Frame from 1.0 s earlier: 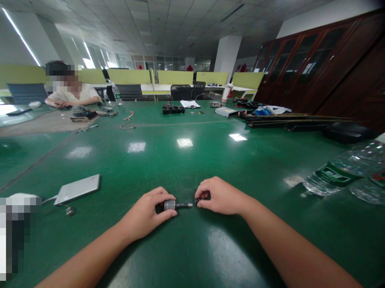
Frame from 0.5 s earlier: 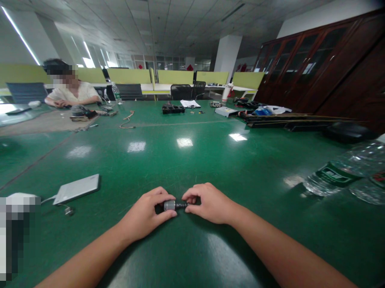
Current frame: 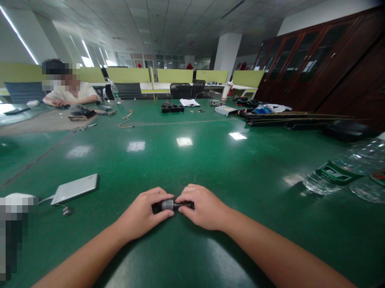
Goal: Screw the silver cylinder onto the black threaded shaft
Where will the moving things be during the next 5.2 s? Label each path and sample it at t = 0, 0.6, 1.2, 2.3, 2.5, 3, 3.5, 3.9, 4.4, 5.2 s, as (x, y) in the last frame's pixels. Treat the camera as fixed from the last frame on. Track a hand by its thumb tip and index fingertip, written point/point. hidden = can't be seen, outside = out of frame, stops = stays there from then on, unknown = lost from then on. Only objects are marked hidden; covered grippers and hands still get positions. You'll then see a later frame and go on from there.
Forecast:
black coil spring: (183, 205) (183, 206) (185, 205) (198, 204) (196, 205) (184, 205) (183, 206) (184, 206) (185, 205) (189, 205)
right hand: (180, 209)/(175, 206) (177, 210)/(175, 207) (180, 211)/(177, 208) (198, 209)/(195, 207) (190, 210)/(187, 208) (181, 210)/(178, 207) (178, 211)/(177, 208) (179, 211)/(177, 208) (181, 211)/(179, 209) (185, 211)/(183, 209)

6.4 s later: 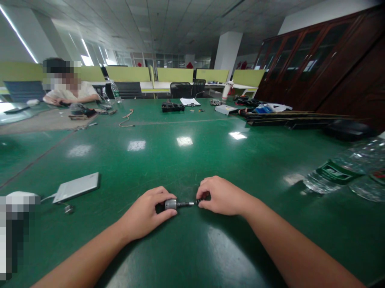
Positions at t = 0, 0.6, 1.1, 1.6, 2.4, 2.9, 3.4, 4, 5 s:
black coil spring: (202, 199) (185, 203) (185, 202) (186, 204) (188, 203) (188, 203) (188, 204) (190, 204) (202, 202)
right hand: (200, 205)/(198, 203) (188, 207)/(182, 202) (183, 207)/(178, 204) (181, 209)/(178, 206) (184, 209)/(181, 206) (185, 209)/(182, 206) (185, 209)/(182, 206) (189, 210)/(187, 207) (201, 207)/(199, 205)

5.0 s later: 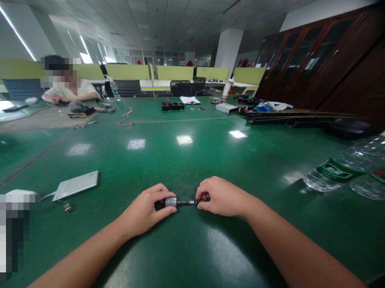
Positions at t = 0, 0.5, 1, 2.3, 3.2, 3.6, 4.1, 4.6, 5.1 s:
black coil spring: (202, 200) (199, 200) (183, 202) (186, 202) (193, 201) (199, 199) (199, 198) (187, 197) (186, 196)
left hand: (176, 209)/(179, 202) (175, 209)/(178, 200) (174, 207)/(177, 199) (176, 209)/(175, 201) (175, 209)/(175, 201) (175, 209)/(174, 202) (175, 209)/(174, 202) (176, 203)/(178, 197) (174, 201)/(176, 195)
right hand: (201, 205)/(199, 204) (195, 207)/(192, 204) (181, 206)/(178, 203) (182, 208)/(179, 205) (188, 207)/(186, 204) (196, 205)/(193, 201) (195, 205)/(193, 201) (184, 202)/(180, 198) (182, 202)/(178, 196)

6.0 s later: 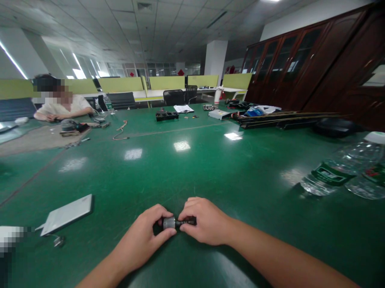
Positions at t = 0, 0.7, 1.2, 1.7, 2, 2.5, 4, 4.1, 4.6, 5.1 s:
black coil spring: (186, 222) (187, 224) (201, 220) (199, 221) (184, 226) (185, 226) (186, 227) (186, 227) (191, 226) (202, 223)
right hand: (182, 229)/(179, 226) (184, 233)/(184, 228) (197, 226)/(195, 223) (193, 229)/(191, 224) (183, 232)/(178, 226) (180, 233)/(176, 228) (181, 234)/(179, 229) (181, 234)/(180, 230) (189, 234)/(188, 230) (199, 230)/(196, 227)

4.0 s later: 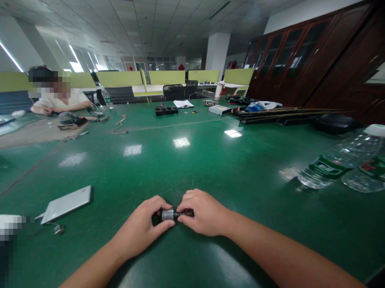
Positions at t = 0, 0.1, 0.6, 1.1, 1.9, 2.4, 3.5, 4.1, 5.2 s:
black coil spring: (183, 214) (183, 214) (189, 213) (199, 210) (183, 213) (183, 213) (184, 214) (186, 214) (183, 215)
right hand: (178, 220)/(176, 216) (179, 220)/(177, 217) (187, 220)/(185, 217) (196, 216)/(193, 214) (181, 218)/(177, 214) (178, 220)/(175, 215) (179, 219)/(177, 217) (184, 221)/(182, 217) (186, 220)/(180, 214)

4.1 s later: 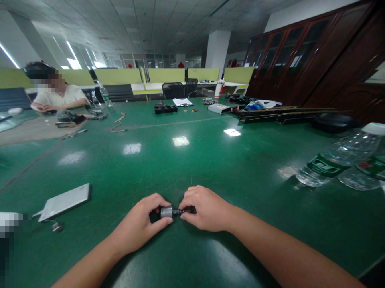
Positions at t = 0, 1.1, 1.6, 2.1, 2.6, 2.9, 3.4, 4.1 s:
black coil spring: (184, 211) (181, 211) (182, 212) (182, 211) (183, 212) (185, 212) (187, 211) (200, 206)
right hand: (182, 218)/(180, 214) (184, 217)/(178, 211) (180, 217)/(175, 213) (177, 217)/(175, 214) (179, 218)/(177, 215) (181, 217)/(179, 215) (184, 218)/(184, 215) (200, 211)/(197, 210)

